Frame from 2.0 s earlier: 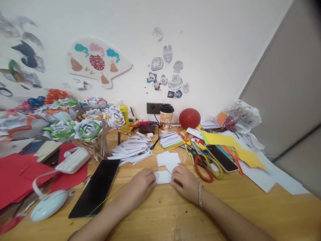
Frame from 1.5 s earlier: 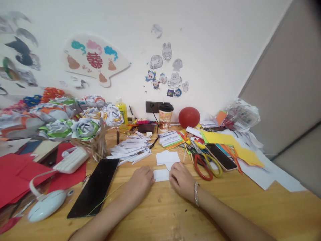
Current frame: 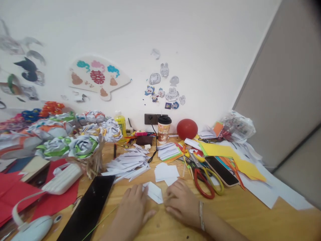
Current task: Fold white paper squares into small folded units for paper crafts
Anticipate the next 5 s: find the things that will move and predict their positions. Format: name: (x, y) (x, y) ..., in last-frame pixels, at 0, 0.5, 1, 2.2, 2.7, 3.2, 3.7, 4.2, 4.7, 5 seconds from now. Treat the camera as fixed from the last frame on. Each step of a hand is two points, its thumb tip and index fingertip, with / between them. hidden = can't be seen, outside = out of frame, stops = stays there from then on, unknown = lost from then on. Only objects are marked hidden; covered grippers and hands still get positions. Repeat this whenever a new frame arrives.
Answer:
white folded paper: (154, 192) (164, 202) (162, 191) (162, 190) (162, 189) (163, 192) (163, 191) (163, 192) (162, 198) (163, 199)
left hand: (150, 210)/(148, 188) (153, 208)/(167, 193) (157, 201)/(157, 203) (156, 193)/(153, 198) (154, 191)/(153, 196) (156, 191)/(154, 197) (155, 192)/(155, 191) (158, 196)/(155, 201) (154, 193)/(152, 200) (154, 200)/(154, 201)
right hand: (166, 210)/(166, 208) (172, 195)/(165, 196) (172, 197)/(171, 198) (171, 189)/(170, 193) (171, 191)/(171, 194) (170, 192)/(172, 194) (172, 191)/(169, 189) (169, 194)/(170, 198) (172, 193)/(174, 194) (171, 197)/(172, 193)

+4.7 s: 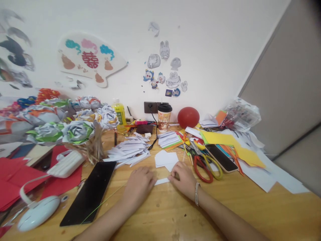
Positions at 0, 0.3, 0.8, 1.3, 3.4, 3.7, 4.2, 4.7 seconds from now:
white folded paper: (161, 181) (162, 182) (162, 181) (163, 188) (141, 160) stops
left hand: (154, 177)/(152, 183) (154, 183)/(153, 184) (155, 182)/(152, 189) (159, 190)/(158, 197) (171, 215)/(168, 215) (163, 205)/(166, 194) (163, 202)/(168, 187) (161, 204)/(168, 184)
right hand: (171, 177)/(173, 178) (170, 180)/(171, 178) (170, 180)/(169, 181) (167, 185)/(163, 189) (166, 189)/(166, 194) (165, 184)/(163, 186) (168, 177)/(165, 181) (167, 174)/(167, 179)

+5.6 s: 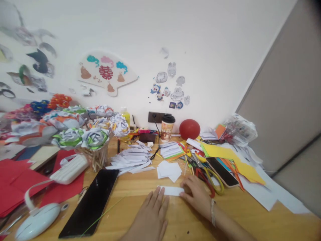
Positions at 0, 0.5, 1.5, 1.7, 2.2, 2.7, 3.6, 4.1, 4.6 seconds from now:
white folded paper: (171, 191) (170, 189) (170, 191) (168, 195) (164, 193) (163, 201) (165, 192) (170, 192) (169, 191)
left hand: (162, 216)/(170, 197) (162, 216)/(173, 198) (164, 217)/(170, 198) (159, 199)/(164, 189) (158, 192)/(159, 196) (164, 208)/(162, 214) (162, 199)/(153, 201) (164, 197)/(172, 186) (162, 196)/(169, 185)
right hand: (183, 190)/(181, 188) (181, 186)/(180, 189) (180, 191)/(179, 189) (174, 195)/(173, 193) (170, 192)/(171, 194) (168, 198)/(166, 201) (176, 191)/(175, 188) (165, 197)/(166, 191) (166, 198)/(168, 188)

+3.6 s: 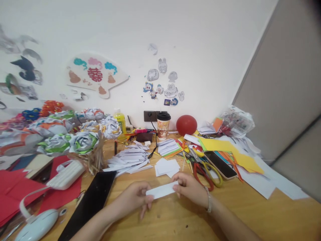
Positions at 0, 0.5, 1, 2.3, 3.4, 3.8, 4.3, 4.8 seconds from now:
white folded paper: (162, 191) (166, 190) (165, 189) (158, 197) (159, 195) stops
left hand: (158, 198)/(150, 201) (160, 196)/(167, 184) (158, 195)/(164, 184) (161, 203)/(163, 204) (158, 204)/(157, 208) (156, 201)/(157, 206) (155, 201)/(158, 203) (154, 203)/(156, 203)
right hand: (172, 189)/(172, 186) (162, 195)/(163, 190) (162, 196)/(165, 187) (163, 203)/(162, 207) (161, 208)/(164, 207) (164, 203)/(164, 205) (165, 203)/(164, 204) (162, 209)/(163, 203)

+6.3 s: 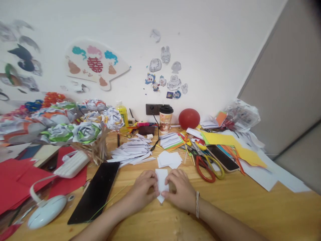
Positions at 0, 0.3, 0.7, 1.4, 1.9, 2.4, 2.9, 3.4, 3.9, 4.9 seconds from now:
white folded paper: (161, 185) (161, 185) (161, 185) (165, 186) (158, 179) (162, 181) (162, 180) (163, 182) (163, 182) (162, 180)
left hand: (159, 191)/(157, 194) (153, 187)/(152, 187) (158, 195)/(165, 182) (161, 190)/(163, 190) (160, 189)/(160, 194) (160, 190)/(162, 195) (162, 188)/(160, 190) (163, 193)/(162, 195) (161, 188)/(161, 192) (162, 187)/(159, 190)
right hand: (163, 194)/(166, 185) (161, 198)/(166, 184) (167, 182)/(163, 180) (174, 182)/(165, 184) (172, 183)/(163, 185) (168, 190)/(167, 193) (166, 190)/(167, 189) (166, 191)/(166, 190) (165, 189)/(165, 190) (169, 186)/(167, 187)

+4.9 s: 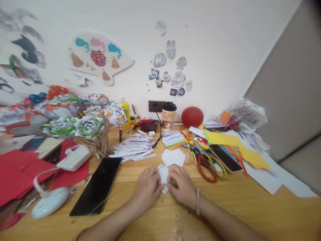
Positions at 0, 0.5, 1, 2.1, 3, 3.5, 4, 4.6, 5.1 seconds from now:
left hand: (163, 184)/(160, 187) (162, 183)/(160, 186) (162, 183)/(160, 185) (153, 180)/(158, 174) (155, 176)/(155, 182) (153, 173)/(154, 175) (152, 172)/(152, 173) (152, 174)/(155, 178) (160, 179)/(161, 177)
right hand: (169, 184)/(168, 185) (168, 186)/(168, 183) (166, 194)/(166, 178) (167, 191)/(165, 175) (170, 178)/(170, 183) (171, 177)/(172, 180) (169, 180)/(164, 181) (167, 188)/(163, 186) (174, 178)/(171, 178)

